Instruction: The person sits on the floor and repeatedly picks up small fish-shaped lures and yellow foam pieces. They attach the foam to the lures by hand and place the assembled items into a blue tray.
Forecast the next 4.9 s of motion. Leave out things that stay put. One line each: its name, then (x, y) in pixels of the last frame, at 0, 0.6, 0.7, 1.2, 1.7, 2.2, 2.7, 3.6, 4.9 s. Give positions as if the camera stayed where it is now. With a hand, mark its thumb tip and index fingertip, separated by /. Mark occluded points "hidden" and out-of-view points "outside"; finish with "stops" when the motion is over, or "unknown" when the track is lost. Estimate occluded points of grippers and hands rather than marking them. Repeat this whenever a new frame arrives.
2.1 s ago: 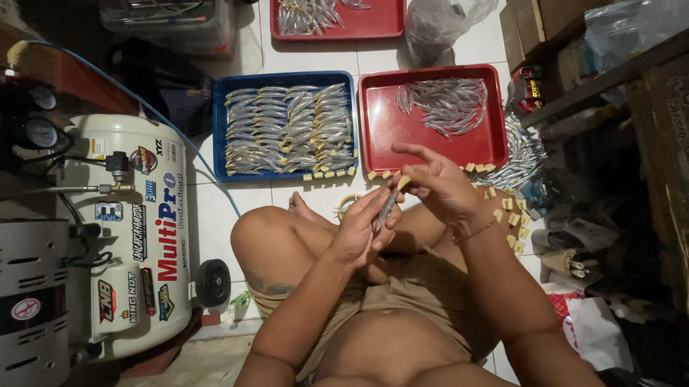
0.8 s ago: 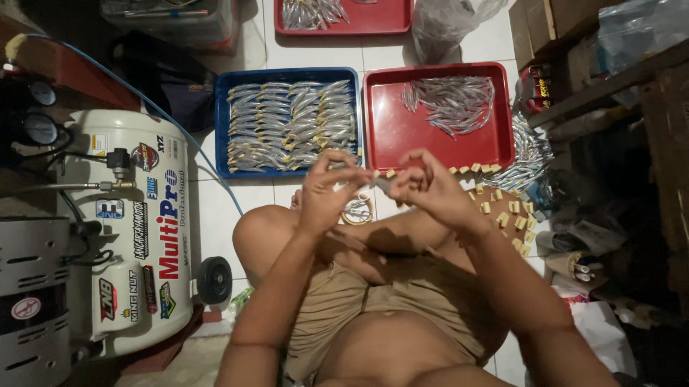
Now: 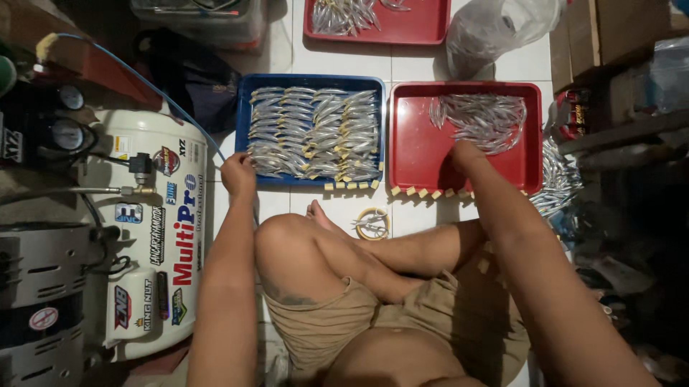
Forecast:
silver fish-shaped lure: hidden (410, 208) (413, 223) (432, 255) (432, 259) (444, 247) (412, 231) (389, 224) (425, 267)
small yellow foam piece: (524, 209) (524, 209) (524, 209) (524, 209) (524, 209) (524, 209) (524, 209) (517, 192) (440, 236)
left hand: (249, 159)/(249, 156) (389, 214)/(408, 192) (406, 208)/(421, 203) (424, 234)/(442, 237) (418, 236)/(435, 241) (434, 249)/(448, 243) (406, 226)/(418, 220) (385, 213)/(395, 211) (419, 250)/(437, 253)
right hand: (449, 154)/(454, 155) (413, 222)/(416, 212) (416, 227)/(420, 216) (435, 266)/(446, 270) (432, 272)/(476, 250) (457, 245)/(486, 228) (542, 189)/(560, 181) (513, 186)/(526, 194) (446, 240)/(450, 226)

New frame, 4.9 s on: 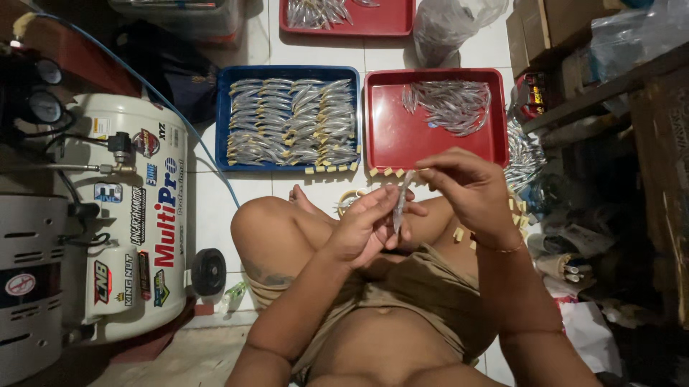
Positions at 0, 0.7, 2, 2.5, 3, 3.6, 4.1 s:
silver fish-shaped lure: (399, 209) (396, 212) (387, 189) (388, 188) (385, 186) (384, 187) (387, 192)
small yellow foam piece: (410, 175) (402, 185) (400, 169) (399, 167) (398, 167) (400, 167) (407, 170)
left hand: (393, 192)/(410, 196) (394, 194)/(409, 200) (389, 184)/(390, 176) (391, 185)/(391, 178) (395, 188)/(391, 182) (396, 192)/(391, 183) (399, 192)/(397, 185)
right hand: (415, 175)/(417, 160) (402, 185)/(398, 175) (404, 180)/(406, 176) (408, 175)/(404, 179) (407, 172)/(418, 161) (402, 168)/(420, 145) (409, 177)/(427, 153)

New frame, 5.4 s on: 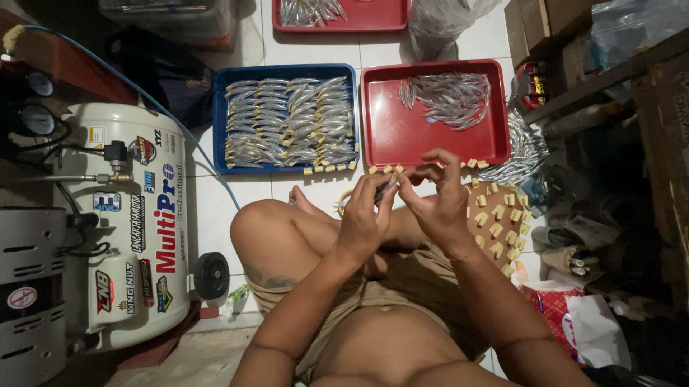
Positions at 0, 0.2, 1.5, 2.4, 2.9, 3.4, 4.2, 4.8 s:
silver fish-shaped lure: (385, 190) (385, 191) (385, 191) (386, 190) (387, 191) (388, 204) (385, 204) (387, 194)
left hand: (395, 187)/(392, 175) (395, 188)/(398, 169) (398, 190)/(391, 176) (398, 194)/(392, 183) (396, 187)/(394, 177) (387, 184)/(395, 189) (385, 188)/(402, 191) (382, 176)/(394, 173)
right hand: (401, 178)/(423, 154) (395, 178)/(421, 153) (402, 177)/(426, 170) (399, 170)/(419, 158) (405, 175)/(425, 152) (400, 174)/(426, 148) (405, 170)/(413, 132) (406, 181)/(420, 157)

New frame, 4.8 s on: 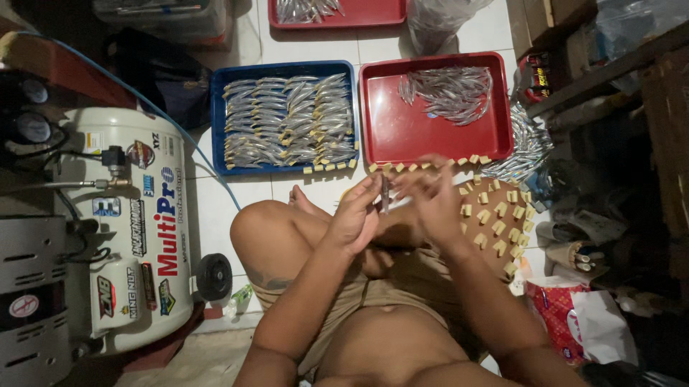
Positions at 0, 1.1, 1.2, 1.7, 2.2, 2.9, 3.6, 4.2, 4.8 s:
silver fish-shaped lure: (385, 193) (263, 137) (241, 132) (234, 149) hidden hidden hidden hidden hidden
silver fish-shaped lure: hidden hidden hidden hidden (451, 105) (405, 187) (402, 192) (386, 188) (369, 177)
left hand: (380, 176)/(393, 172) (265, 120)/(260, 121) (232, 117)/(230, 119) (221, 140)/(217, 139) (234, 122)/(232, 116) (412, 188)/(416, 176) (403, 191)/(406, 181) (398, 185)/(402, 178) (367, 174)/(371, 167)
right hand: (405, 180)/(419, 156) (443, 97)/(451, 86) (462, 115)/(465, 99) (466, 111)/(471, 118) (450, 109)/(452, 102) (407, 188)/(395, 184) (402, 200)/(425, 190) (431, 170)/(462, 165) (486, 150)/(497, 157)

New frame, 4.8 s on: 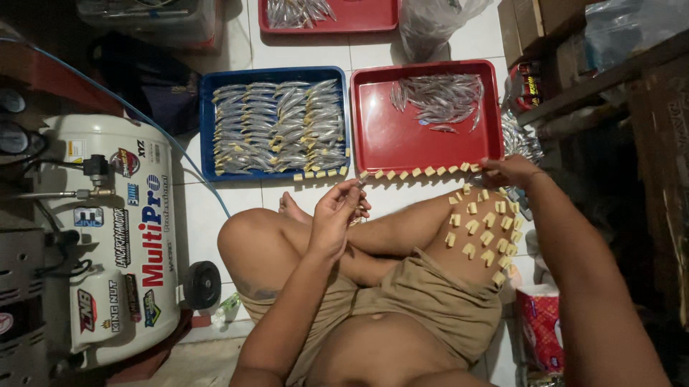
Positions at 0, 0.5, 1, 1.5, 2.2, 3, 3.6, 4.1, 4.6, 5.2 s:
silver fish-shaped lure: (357, 192) (357, 187) (373, 198) (382, 223) (382, 233) (372, 212) stops
small yellow foam piece: (475, 168) (475, 168) (473, 143) (397, 196) (389, 210) (384, 192) (382, 192) (380, 191) (381, 189) (389, 189)
left hand: (354, 189)/(359, 182) (353, 187)/(356, 181) (367, 193)/(377, 182) (375, 211)/(387, 211) (380, 217)/(392, 222) (372, 209)/(376, 205) (375, 205)/(380, 199) (373, 205)/(378, 198) (377, 202)/(377, 196) (388, 210)/(385, 204)
right hand: (477, 161)/(488, 167) (478, 170)/(487, 159) (465, 148)/(468, 133) (400, 196)/(401, 182) (381, 207)/(381, 200) (406, 212)/(425, 169) (395, 210)/(387, 213) (391, 201)/(398, 206) (395, 198)/(395, 199) (392, 195)/(406, 182)

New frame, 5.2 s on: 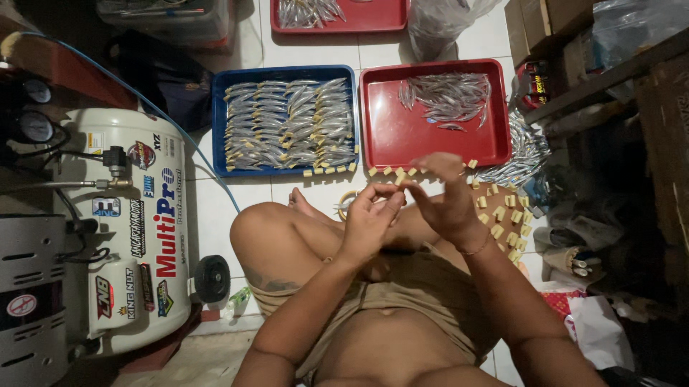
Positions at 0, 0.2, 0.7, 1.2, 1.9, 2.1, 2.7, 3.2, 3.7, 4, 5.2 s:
left hand: (400, 198)/(398, 193) (401, 196)/(403, 193) (404, 202)/(404, 199) (394, 196)/(393, 185) (403, 194)/(397, 183) (401, 197)/(396, 181) (399, 196)/(397, 183) (404, 199)/(401, 189) (394, 192)/(401, 193) (392, 192)/(400, 197) (386, 189)/(396, 182)
right hand: (406, 181)/(421, 167) (419, 177)/(444, 152) (415, 183)/(428, 160) (394, 188)/(431, 150) (410, 183)/(431, 169) (409, 185)/(436, 168) (404, 189)/(428, 163) (410, 170)/(428, 152) (404, 183)/(429, 149) (406, 185)/(424, 155) (404, 186)/(419, 164)

